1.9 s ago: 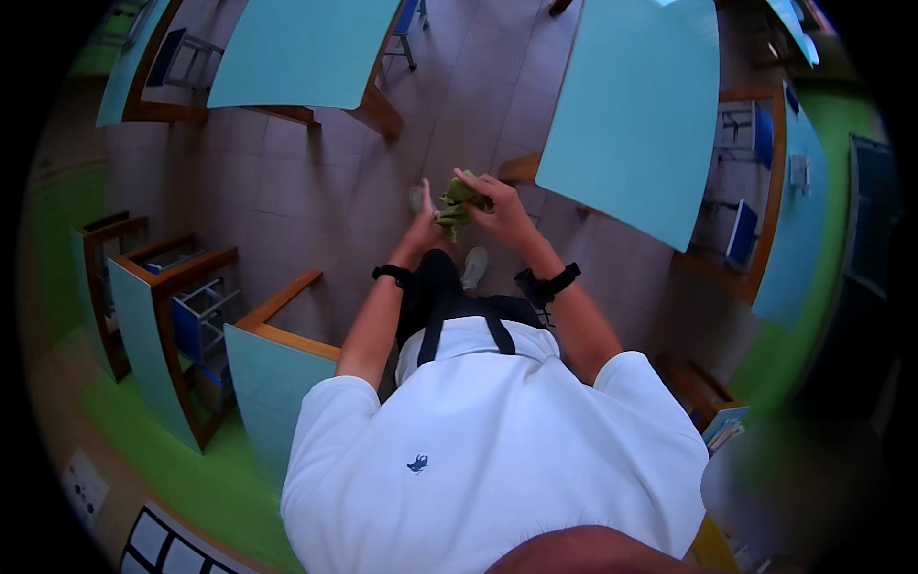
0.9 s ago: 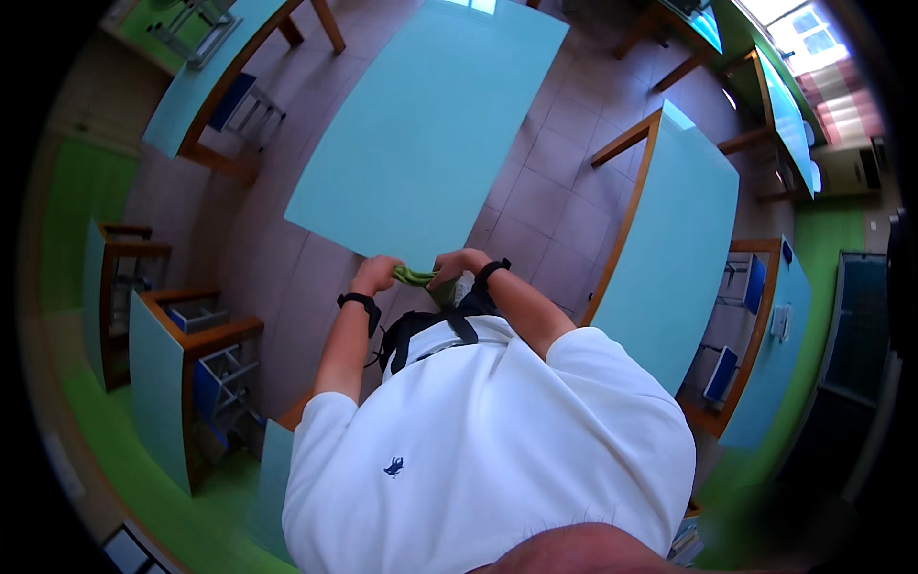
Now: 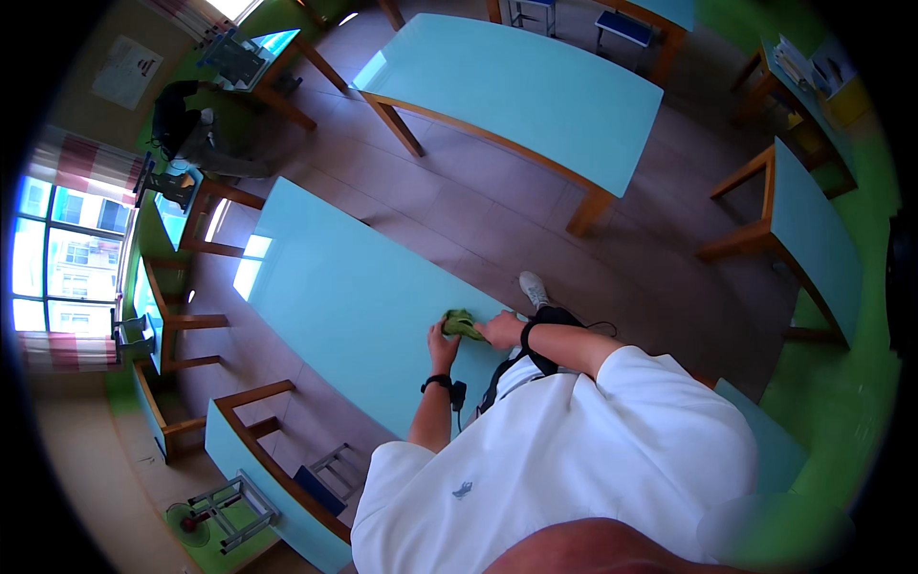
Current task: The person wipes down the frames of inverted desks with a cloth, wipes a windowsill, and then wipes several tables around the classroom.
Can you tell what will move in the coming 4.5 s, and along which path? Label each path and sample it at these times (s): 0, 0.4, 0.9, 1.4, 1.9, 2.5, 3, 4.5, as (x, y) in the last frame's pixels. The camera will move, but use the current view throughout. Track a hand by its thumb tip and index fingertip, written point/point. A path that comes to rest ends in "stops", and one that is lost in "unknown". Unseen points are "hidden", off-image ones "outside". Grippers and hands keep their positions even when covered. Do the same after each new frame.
green cleaning cloth: (460, 324) (483, 331) (470, 368) (472, 324) (483, 330) (430, 382) (456, 384) (455, 357)
left hand: (459, 337)/(447, 320) (481, 338)/(470, 331) (485, 367)/(467, 359) (489, 309)/(475, 303) (491, 342)/(481, 332) (444, 393)/(420, 390) (475, 397)/(453, 387) (472, 371)/(468, 351)
right hand: (491, 337)/(483, 326) (501, 342)/(501, 340) (494, 336)/(481, 341) (528, 321)/(516, 324) (505, 329)/(491, 326) (472, 361)/(452, 371) (497, 359)/(485, 364) (507, 345)/(501, 340)

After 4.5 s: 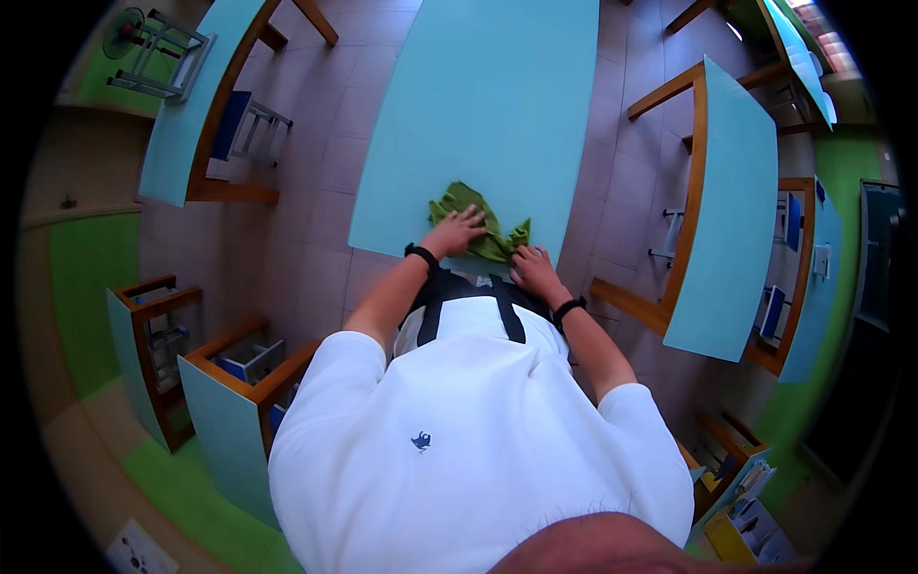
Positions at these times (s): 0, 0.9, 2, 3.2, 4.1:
green cleaning cloth: (475, 220) (372, 240) (192, 209) (203, 165) (220, 152)
left hand: (464, 242)/(483, 230) (343, 254)/(348, 249) (208, 224)/(199, 214) (188, 215)/(191, 194) (164, 201)/(161, 182)
right hand: (511, 273)/(513, 265) (387, 241)/(396, 223) (184, 201)/(173, 205) (190, 174)/(202, 166) (216, 164)/(218, 154)

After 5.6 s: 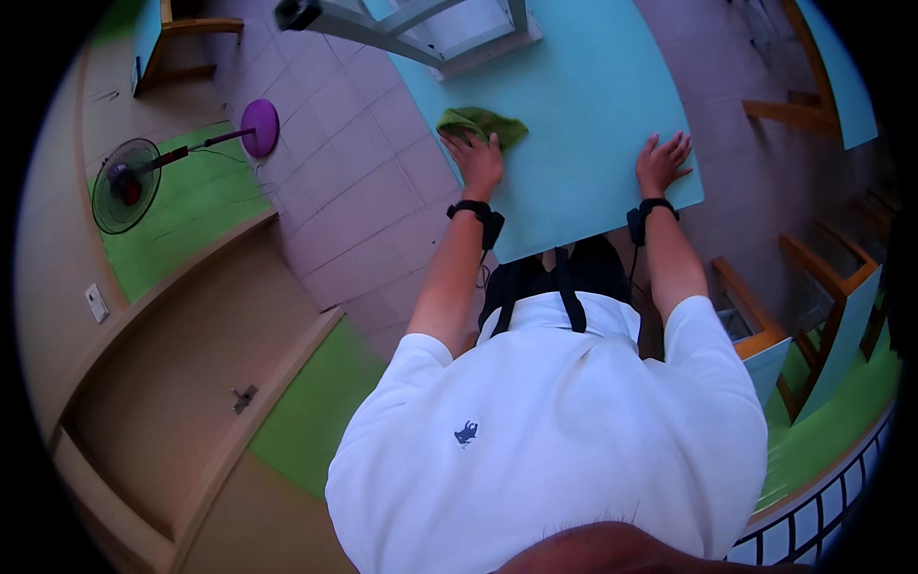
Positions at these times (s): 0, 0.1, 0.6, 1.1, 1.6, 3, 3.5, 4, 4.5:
green cleaning cloth: (482, 126) (467, 122) (586, 120) (452, 121) (607, 127) (599, 125) (605, 230) (610, 401) (643, 405)
left hand: (496, 135)/(459, 126) (479, 133)/(445, 120) (597, 136)/(584, 113) (452, 141)/(450, 111) (619, 123)/(617, 93) (592, 143)/(607, 121) (613, 252)/(634, 255) (601, 402)/(621, 401) (643, 403)/(652, 389)
right hand: (652, 136)/(677, 130) (650, 136)/(677, 133) (645, 141)/(672, 136) (644, 141)/(671, 136) (650, 134)/(678, 129) (549, 276)/(546, 264) (581, 331)/(586, 321) (601, 403)/(613, 405) (630, 414)/(642, 417)

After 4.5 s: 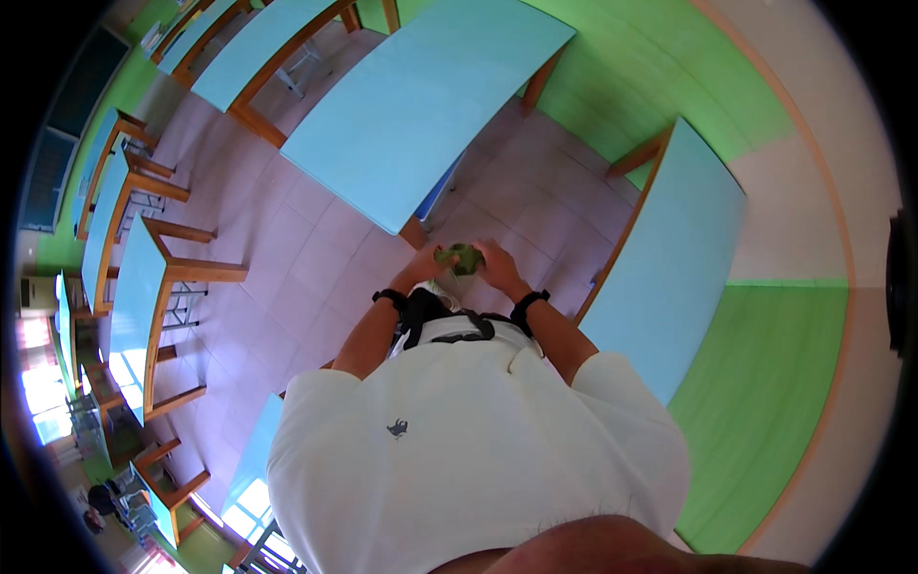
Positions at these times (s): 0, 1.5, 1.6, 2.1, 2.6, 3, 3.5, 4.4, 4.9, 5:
green cleaning cloth: (460, 258) (479, 116) (466, 120) (416, 196) (441, 135) (459, 159) (385, 249) (298, 357) (297, 439) (296, 459)
left hand: (458, 262)/(444, 255) (472, 143)/(475, 136) (465, 149)/(466, 140) (462, 207)/(434, 204) (448, 166)/(436, 156) (452, 182)/(450, 175) (392, 274)/(383, 268) (335, 373)/(317, 375) (301, 460)/(300, 447) (300, 481)/(293, 461)
right hand: (479, 267)/(473, 247) (483, 102)/(479, 101) (465, 108)/(463, 106) (419, 191)/(407, 195) (458, 120)/(448, 121) (485, 151)/(476, 148) (403, 244)/(394, 232) (317, 354)/(303, 358) (297, 432)/(301, 436) (299, 431)/(297, 438)

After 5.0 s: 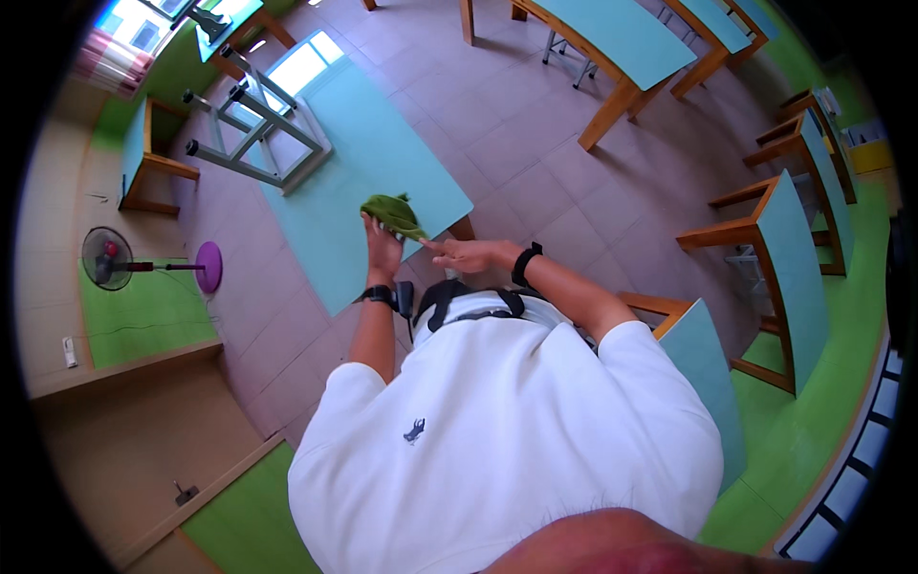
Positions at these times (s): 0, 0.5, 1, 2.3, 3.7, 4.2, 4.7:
green cleaning cloth: (392, 214) (423, 181) (414, 205) (461, 182) (424, 219) (413, 229) (467, 208)
left hand: (363, 214)/(388, 204) (435, 202)/(428, 175) (430, 234)/(418, 207) (449, 199)/(443, 193) (425, 238)/(410, 239) (405, 261)/(390, 258) (450, 238)/(439, 227)
right hand: (434, 262)/(421, 238) (465, 237)/(452, 201) (429, 225)/(410, 201) (483, 181)/(477, 175) (461, 213)/(449, 211) (454, 216)/(446, 211) (506, 191)/(515, 186)

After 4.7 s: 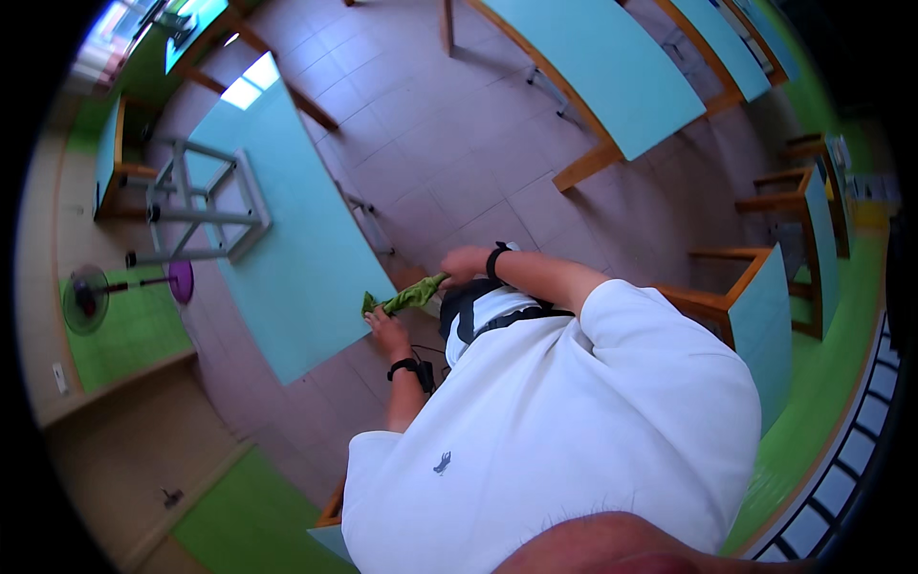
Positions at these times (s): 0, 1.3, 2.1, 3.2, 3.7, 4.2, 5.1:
green cleaning cloth: (406, 297) (618, 131) (592, 124) (636, 130) (653, 111) (636, 102) (644, 101)
left hand: (390, 320)/(379, 309) (605, 138)/(619, 118) (586, 145)/(582, 134) (618, 164)/(619, 151) (594, 144)/(575, 149) (642, 98)/(609, 100) (645, 107)/(631, 104)
right hand: (443, 290)/(456, 278) (632, 158)/(624, 148) (619, 144)/(606, 137) (636, 149)/(635, 137) (650, 122)/(647, 107) (655, 100)/(643, 100) (649, 89)/(643, 90)

